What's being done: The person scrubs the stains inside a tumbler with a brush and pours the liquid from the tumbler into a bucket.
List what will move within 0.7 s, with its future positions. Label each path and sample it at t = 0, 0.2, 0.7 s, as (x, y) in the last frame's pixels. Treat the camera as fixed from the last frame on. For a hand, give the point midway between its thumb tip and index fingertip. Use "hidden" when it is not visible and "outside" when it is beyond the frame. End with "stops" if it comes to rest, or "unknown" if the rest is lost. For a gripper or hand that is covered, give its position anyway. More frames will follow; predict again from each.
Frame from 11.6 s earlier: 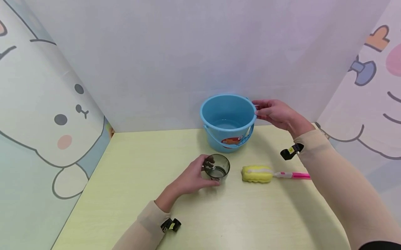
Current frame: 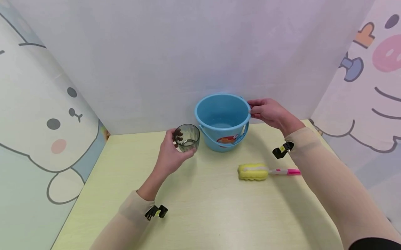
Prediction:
smoky gray glass tumbler: (187, 138) (190, 146) (204, 160)
left hand: (186, 140) (190, 148) (204, 162)

